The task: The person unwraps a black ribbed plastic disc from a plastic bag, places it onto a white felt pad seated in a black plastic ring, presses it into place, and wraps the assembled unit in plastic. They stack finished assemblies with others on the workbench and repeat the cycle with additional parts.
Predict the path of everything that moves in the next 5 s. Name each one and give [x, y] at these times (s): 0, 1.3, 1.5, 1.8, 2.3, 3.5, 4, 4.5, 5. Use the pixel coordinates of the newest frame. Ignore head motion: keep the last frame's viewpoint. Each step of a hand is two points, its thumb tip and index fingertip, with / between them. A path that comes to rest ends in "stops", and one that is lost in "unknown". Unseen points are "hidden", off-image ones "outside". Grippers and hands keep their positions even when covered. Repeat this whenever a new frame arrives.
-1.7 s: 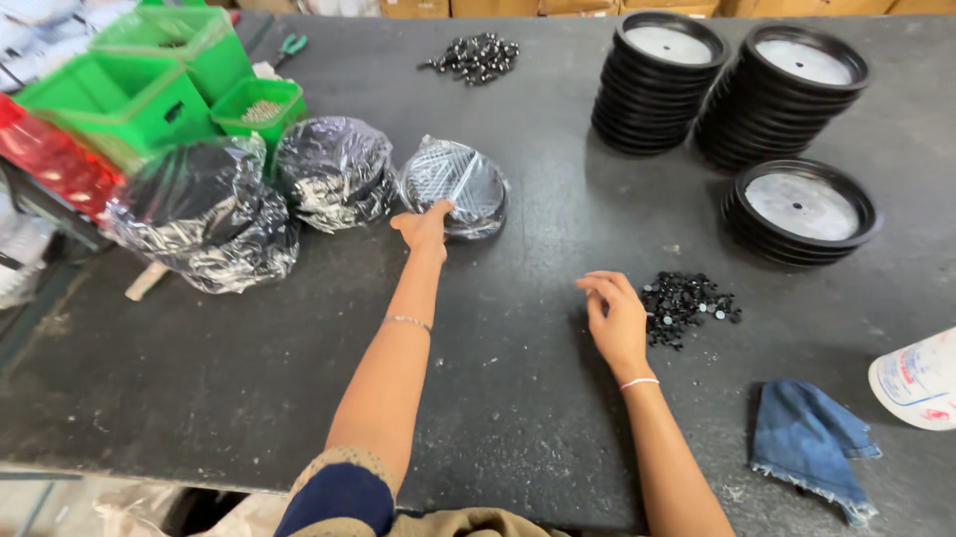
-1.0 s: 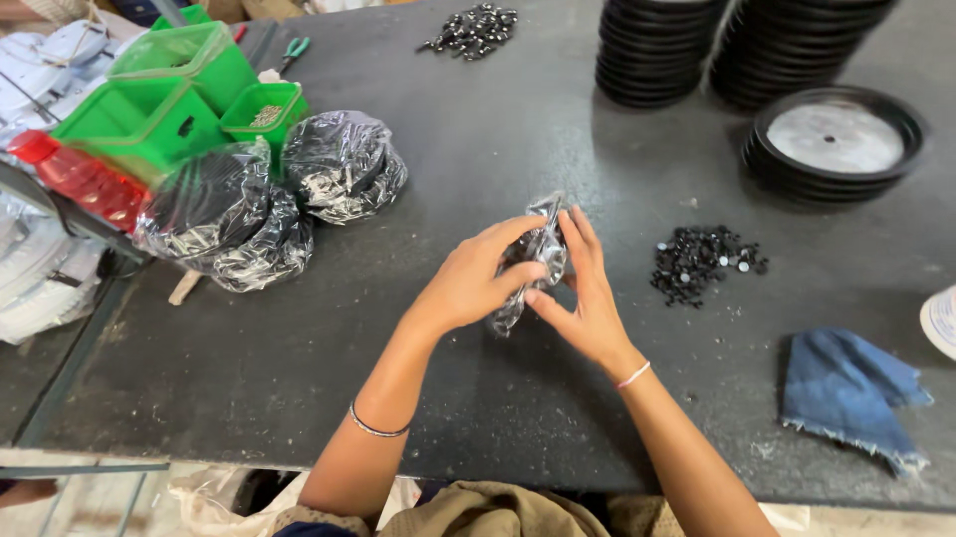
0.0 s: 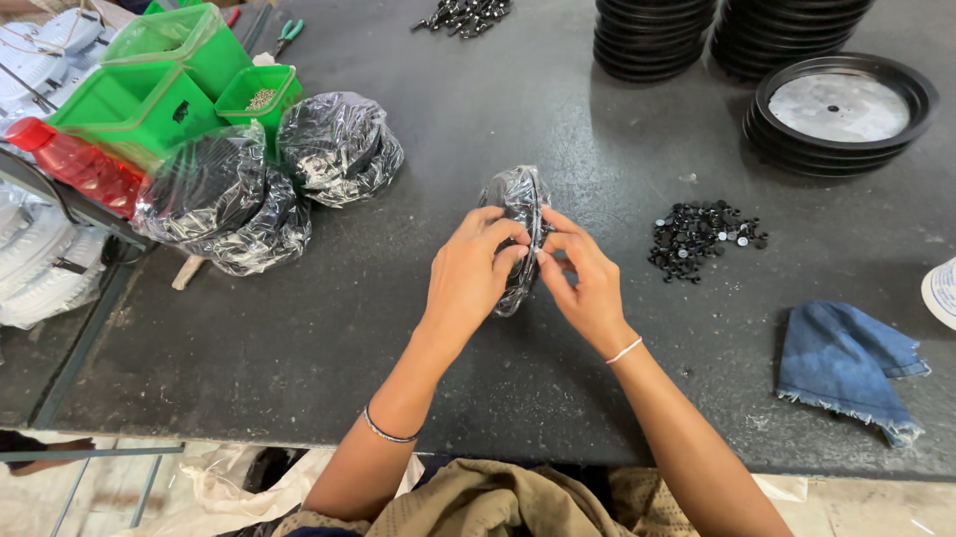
clear plastic bag: [517, 236] [471, 255] [489, 281] [510, 283] [541, 281] [458, 279] [443, 310] [444, 364] outside
black ribbed round housing with silver inner plate: [515, 246] [468, 260] [486, 285] [503, 285] [509, 278] [530, 262] [547, 260] [534, 261] [534, 261]
left hand: [522, 251]/[520, 237] [426, 196]/[431, 192] [478, 212]/[485, 209] [526, 230]/[527, 222] [453, 217]/[447, 210] [366, 256]/[371, 242] [408, 318]/[405, 307] [397, 330]/[405, 329] [586, 479]/[619, 419]
right hand: [542, 253]/[548, 248] [552, 256]/[555, 243] [550, 263]/[531, 253] [536, 293]/[536, 227] [589, 273]/[600, 254] [597, 252]/[600, 257] [619, 246]/[616, 253] [491, 386]/[493, 326] outside

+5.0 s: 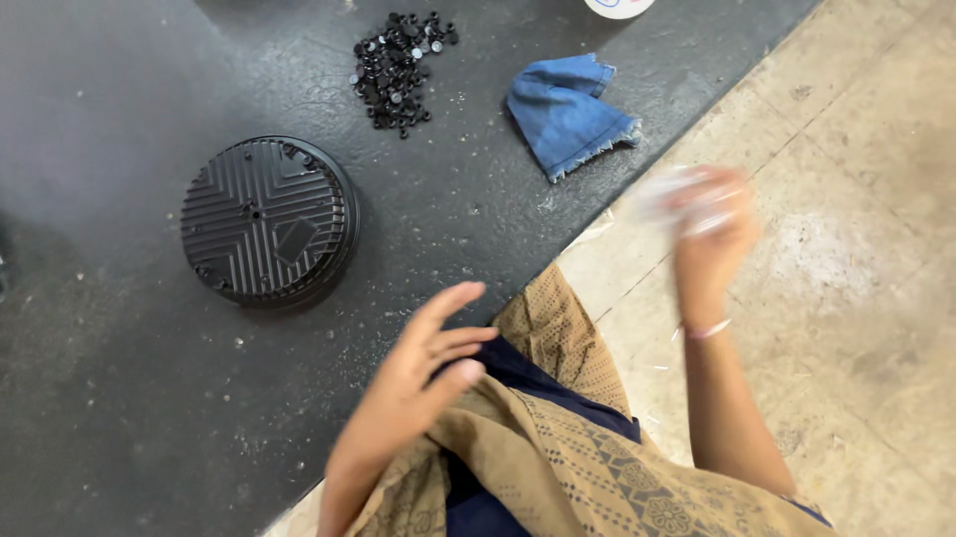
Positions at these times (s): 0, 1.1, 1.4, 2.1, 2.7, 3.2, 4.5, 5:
black ribbed round housing with silver inner plate: [266, 218] [266, 218] [266, 218] [268, 229] [297, 257] [297, 257] [417, 191] [387, 207]
black ribbed round housing with silver inner plate: hidden hidden hidden hidden hidden hidden [270, 257] [109, 332]
left hand: [473, 366]/[463, 291] [228, 291]/[211, 283] [207, 223]/[206, 226] [219, 234]/[210, 214] [228, 273]/[222, 269] [193, 241]/[200, 238] [178, 264]/[176, 264] [94, 237]/[105, 214]
right hand: [696, 195]/[684, 207] [518, 174]/[519, 166] [531, 176]/[532, 168] [760, 75]/[756, 57] [434, 110]/[437, 98] [431, 114]/[435, 107] [517, 141]/[503, 138] [477, 153]/[459, 149]

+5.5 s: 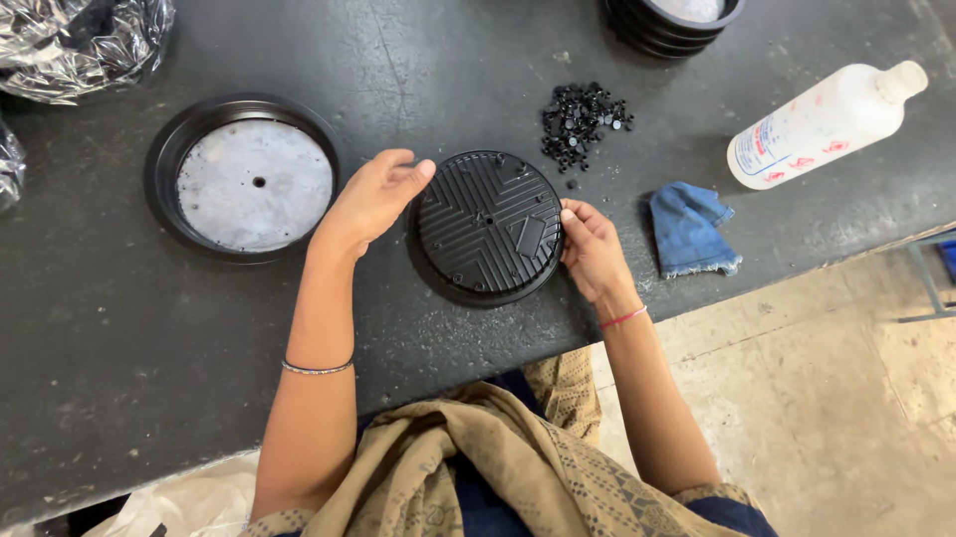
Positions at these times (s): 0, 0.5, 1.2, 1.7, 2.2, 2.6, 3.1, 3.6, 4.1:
small black plug: hidden [574, 185] [580, 182] [580, 184] [494, 213] [487, 215] [485, 216] stops
left hand: [431, 169]/[415, 157] [432, 186]/[422, 175] [436, 176]/[418, 163] stops
right hand: [565, 212]/[553, 205] [585, 189]/[590, 178] [586, 184]/[585, 175] [583, 188]/[590, 176] [507, 219]/[502, 202] [495, 218]/[488, 203] [492, 220]/[488, 205] [507, 196]/[503, 167] [498, 215]/[475, 130]

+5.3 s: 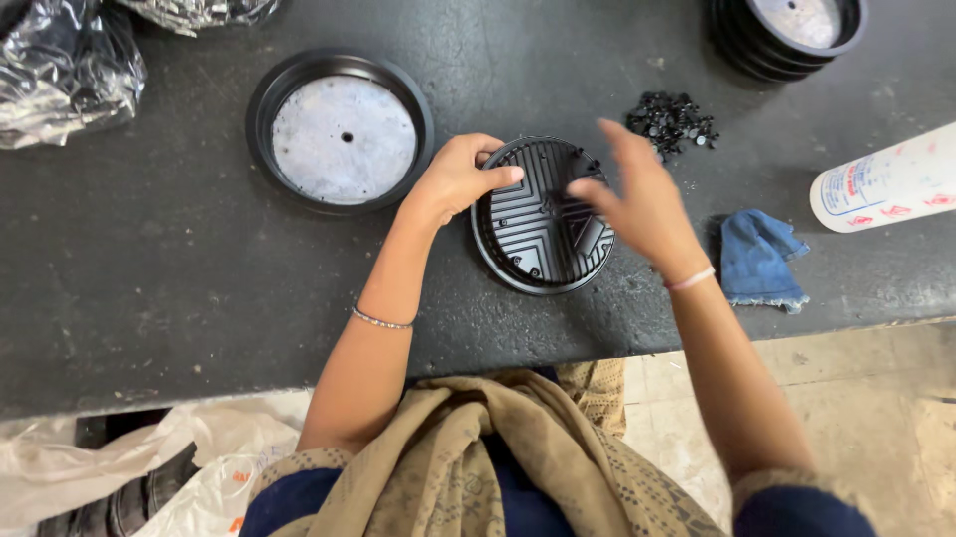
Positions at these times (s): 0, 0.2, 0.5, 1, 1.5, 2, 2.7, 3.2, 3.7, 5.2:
black ribbed round housing with silver inner plate: [542, 213] [545, 194] [573, 152] [544, 170] [536, 194] [502, 238] [521, 244] [521, 244] [521, 229] [527, 238]
blue denim cloth: [760, 260] [760, 260] [760, 260] [760, 260] [760, 260] [741, 251] [613, 238] [664, 239] [600, 245] [611, 241]
left hand: [517, 174]/[511, 153] [517, 155]/[516, 123] [505, 122]/[515, 68] [425, 64]/[504, 62] [504, 137]/[511, 91] [500, 173]/[515, 141] [586, 196]/[595, 186] [540, 161]/[527, 135] [510, 166]/[500, 154] [519, 173]/[509, 162]
right hand: [580, 190]/[609, 126] [640, 212]/[632, 193] [615, 231]/[619, 209] [608, 238]/[596, 230] [597, 262]/[609, 239] [745, 247]/[768, 228] [608, 221]/[628, 206] [667, 208]/[692, 197] [609, 241]/[601, 233] [628, 230]/[609, 227]

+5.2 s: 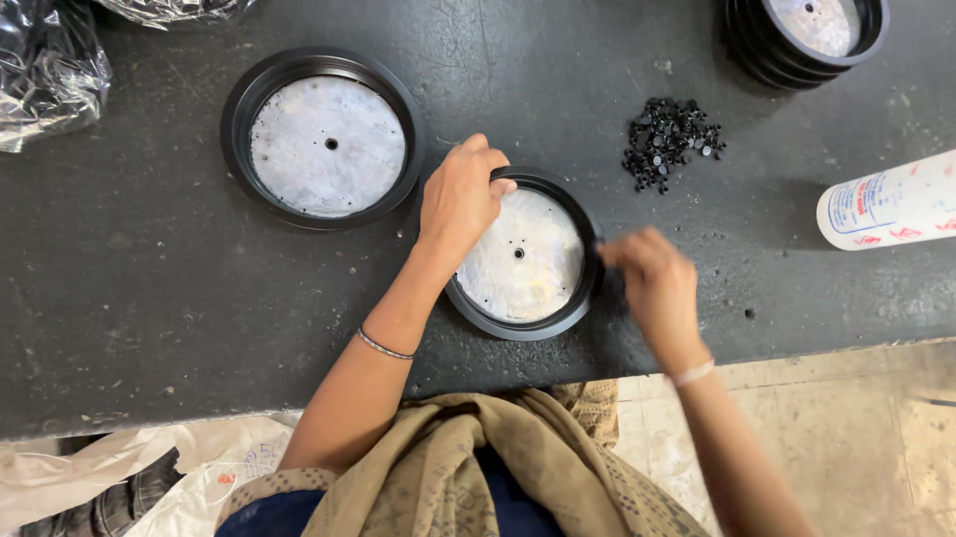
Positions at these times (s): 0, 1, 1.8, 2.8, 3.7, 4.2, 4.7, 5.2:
black ribbed round housing with silver inner plate: [518, 254] [532, 239] [535, 231] [602, 176] outside stops
blue denim cloth: [605, 261] [583, 173] [525, 338] [658, 279] [797, 82] [763, 91] [715, 126] [707, 137]
left hand: [511, 185]/[500, 174] [501, 159]/[492, 140] [491, 155]/[487, 145] [196, 54]/[197, 49] [206, 72]/[206, 66] [197, 93]/[183, 92] [212, 103]/[194, 87] [241, 102]/[225, 102]
right hand: [623, 250]/[603, 246] [589, 163]/[572, 162] [522, 348]/[512, 333] [642, 244]/[649, 224] [824, 39]/[851, 22] [737, 82]/[749, 65] [724, 83]/[732, 69] [714, 102]/[710, 90]

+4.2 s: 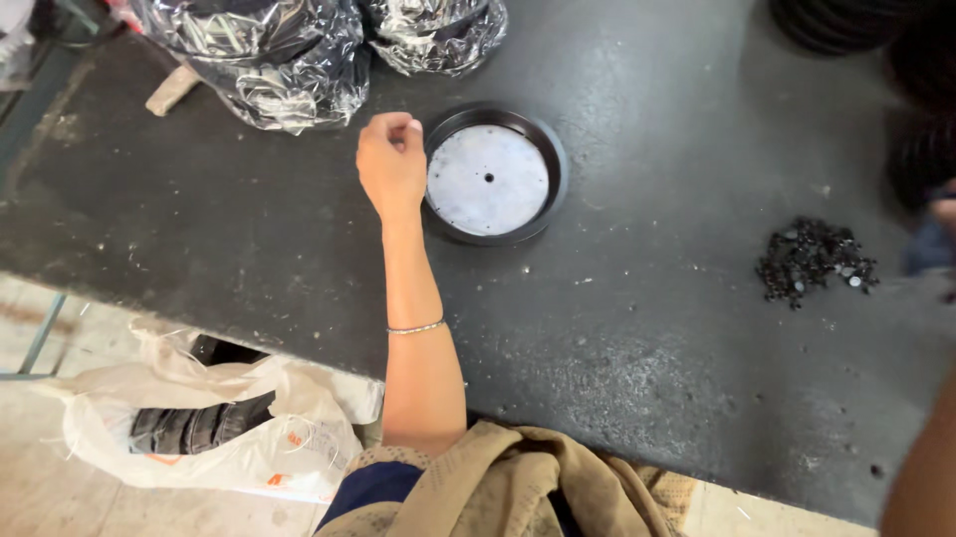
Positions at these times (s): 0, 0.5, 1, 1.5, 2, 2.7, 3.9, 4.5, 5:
black ribbed round housing with silver inner plate: [490, 176] [490, 176] [497, 185] [608, 225] [611, 225] [632, 226] [614, 258] [610, 254] [615, 260]
blue denim cloth: [932, 239] [858, 259] [846, 267] [718, 262] [700, 241] [616, 151] [730, 270] [682, 304] [727, 378]
left hand: [410, 123]/[401, 120] [414, 132]/[407, 118] [434, 136]/[421, 134] [513, 173]/[533, 145] [560, 197]/[559, 169] [587, 201]/[597, 160] [582, 202]/[586, 182] [588, 192]/[591, 174] [654, 276]/[630, 251]
right hand: [901, 223]/[919, 210] [884, 221]/[897, 209] [870, 236]/[868, 223] [730, 221]/[727, 213] [710, 212]/[718, 197] [618, 168]/[608, 151] [761, 286]/[723, 270] [709, 309]/[683, 293] [724, 371]/[722, 352]

